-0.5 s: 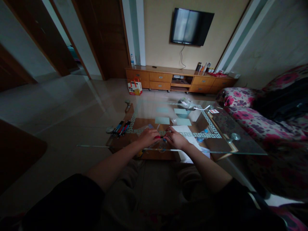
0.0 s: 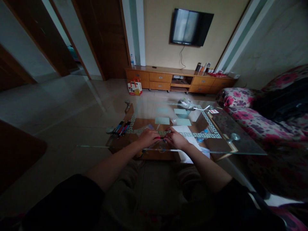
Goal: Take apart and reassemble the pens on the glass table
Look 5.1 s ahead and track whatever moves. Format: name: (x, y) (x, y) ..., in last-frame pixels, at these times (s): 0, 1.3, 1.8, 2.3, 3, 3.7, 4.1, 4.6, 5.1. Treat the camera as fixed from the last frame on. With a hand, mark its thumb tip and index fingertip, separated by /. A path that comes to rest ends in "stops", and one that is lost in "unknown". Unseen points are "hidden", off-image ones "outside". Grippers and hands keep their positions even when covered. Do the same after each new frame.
black pen grip sleeve: (163, 137) (163, 137) (163, 137) (163, 136) (164, 136) (165, 136) (168, 134) (179, 127) (181, 132)
left hand: (161, 140)/(160, 139) (161, 139)/(161, 139) (161, 139)/(160, 140) (161, 138)/(160, 139) (160, 138)/(159, 139) (160, 138)/(159, 139) (160, 136)/(161, 137) (159, 134)/(160, 134) (158, 134)/(159, 134)
right hand: (166, 139)/(166, 138) (166, 139)/(166, 138) (166, 139)/(166, 138) (167, 139)/(166, 137) (167, 139)/(167, 138) (168, 138)/(167, 137) (168, 135)/(169, 133) (178, 128)/(180, 128) (181, 133)/(180, 131)

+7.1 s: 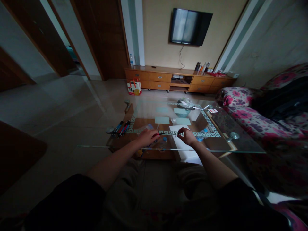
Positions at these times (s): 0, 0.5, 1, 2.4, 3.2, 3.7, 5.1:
right hand: (179, 136)/(179, 133) (180, 137)/(178, 132) (178, 131)/(178, 127) (165, 139)/(166, 140) (165, 139)/(166, 140) (167, 139)/(166, 137) (168, 136)/(167, 135)

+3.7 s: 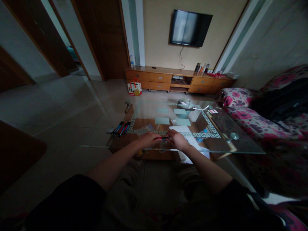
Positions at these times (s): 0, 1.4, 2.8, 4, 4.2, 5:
black pen front section: (164, 138) (164, 136) (164, 133) (182, 124) (184, 130) (183, 135)
left hand: (162, 140)/(160, 142) (162, 139)/(160, 139) (160, 137)/(164, 133) stops
right hand: (166, 140)/(166, 138) (167, 137)/(167, 136) (168, 134)/(168, 133) (185, 125)/(185, 125) (186, 129)/(186, 129) (184, 137)/(182, 135)

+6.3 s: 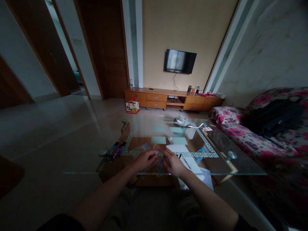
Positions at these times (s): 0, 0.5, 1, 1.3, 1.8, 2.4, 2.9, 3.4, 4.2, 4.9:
small pen spring: hidden hidden (167, 150) (170, 146) (169, 142) (169, 153) (169, 153) (170, 153) hidden hidden
left hand: (157, 157)/(160, 155) (157, 157)/(160, 155) (157, 158)/(160, 155) (157, 159)/(160, 156) (156, 159)/(160, 156) (156, 160)/(160, 156) (156, 160)/(160, 157) (156, 160)/(160, 156) (158, 154)/(159, 148) (158, 154)/(159, 147)
right hand: (165, 161)/(159, 149) (164, 160)/(159, 149) (170, 155)/(166, 147) (173, 151)/(170, 148) (172, 148)/(170, 144) (170, 158)/(169, 155) (171, 159)/(170, 156) (171, 158)/(170, 155) (162, 160)/(156, 152) (161, 161)/(155, 152)

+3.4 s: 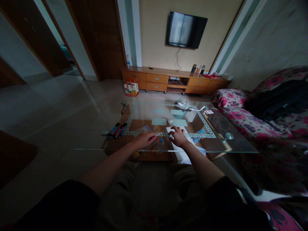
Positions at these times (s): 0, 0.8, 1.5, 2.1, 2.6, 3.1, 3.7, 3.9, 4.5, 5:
white pen refill: (158, 135) (157, 127) (157, 128) (166, 123) (167, 125) (166, 132) (164, 134) (164, 134) hidden hidden
left hand: (156, 138)/(160, 136) (158, 133)/(159, 128) (158, 133)/(159, 127) (157, 134)/(156, 125) (156, 133)/(156, 126) (156, 133)/(156, 127) (156, 133)/(157, 127) (156, 133)/(157, 128) (154, 129)/(156, 131) (155, 131)/(156, 133)
right hand: (170, 138)/(169, 135) (161, 139)/(156, 132) (160, 139)/(154, 132) (165, 134)/(163, 124) (166, 134)/(165, 127) (167, 140)/(165, 134) (165, 140)/(164, 137) (165, 140)/(165, 138) (159, 140)/(156, 133) (159, 138)/(157, 135)

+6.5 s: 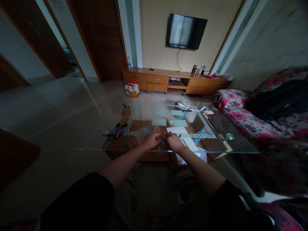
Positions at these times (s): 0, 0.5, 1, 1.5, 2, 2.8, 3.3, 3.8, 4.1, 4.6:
left hand: (161, 140)/(159, 141) (162, 141)/(160, 141) (161, 141)/(161, 139) (159, 144)/(162, 136) (160, 144)/(164, 141) (161, 143)/(161, 145) (161, 140)/(162, 141) (158, 135)/(159, 135) stops
right hand: (164, 141)/(162, 140) (166, 143)/(162, 140) (168, 141)/(167, 138) (166, 153)/(168, 153) (166, 150)/(168, 150) (165, 147)/(164, 144) (166, 145)/(166, 144) (167, 144)/(166, 141) stops

